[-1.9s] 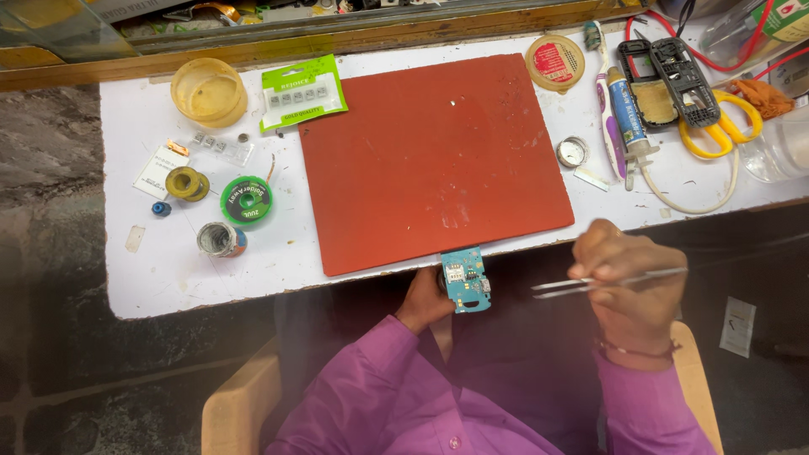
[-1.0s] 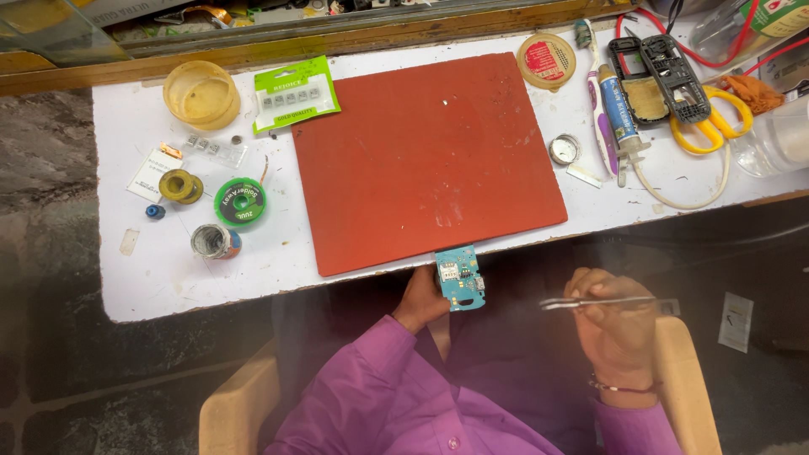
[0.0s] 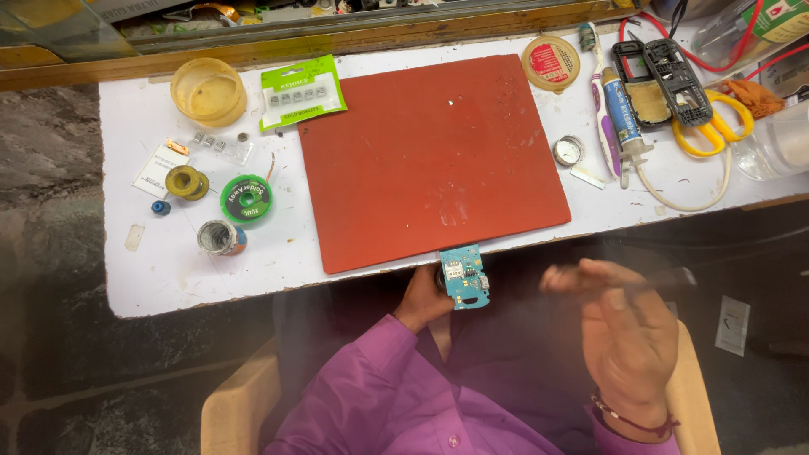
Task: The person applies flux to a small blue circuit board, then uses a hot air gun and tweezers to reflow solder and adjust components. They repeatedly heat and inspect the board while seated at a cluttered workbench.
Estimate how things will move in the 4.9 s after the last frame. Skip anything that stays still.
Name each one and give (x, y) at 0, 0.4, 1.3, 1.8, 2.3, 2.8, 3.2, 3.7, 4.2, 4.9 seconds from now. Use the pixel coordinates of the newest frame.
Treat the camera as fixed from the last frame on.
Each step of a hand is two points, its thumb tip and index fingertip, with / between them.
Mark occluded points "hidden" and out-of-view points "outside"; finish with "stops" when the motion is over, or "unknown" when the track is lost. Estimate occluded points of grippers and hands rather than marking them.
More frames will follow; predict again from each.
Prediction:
metal tweezers: (619, 283) (572, 303) (544, 309) (539, 306) (538, 306) (537, 305) (537, 306) (544, 309) stops
right hand: (615, 298)/(593, 270) (569, 313)/(574, 288) (523, 308)/(533, 291) stops

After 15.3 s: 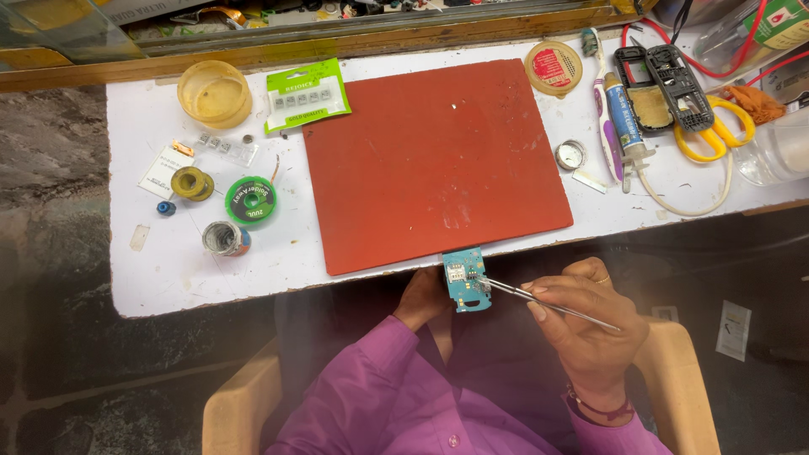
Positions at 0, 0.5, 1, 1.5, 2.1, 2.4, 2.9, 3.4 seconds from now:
metal tweezers: (550, 305) (566, 297) (614, 294) (599, 284) (580, 289) (541, 303) hidden hidden
hot air gun: hidden hidden hidden (443, 278) (442, 280) (497, 267) (676, 326) hidden
left hand: (460, 295)/(449, 271) (463, 295)/(447, 265) (462, 296)/(444, 262) (460, 296)/(451, 265) (464, 297)/(461, 273) (513, 285)/(502, 266) (640, 321)/(662, 285) (672, 399)/(679, 374)
right hand: (527, 304)/(539, 289) (548, 304)/(559, 289) (608, 291)/(587, 286) (594, 282)/(562, 278) (553, 297)/(551, 272) (501, 309)/(524, 286) unknown

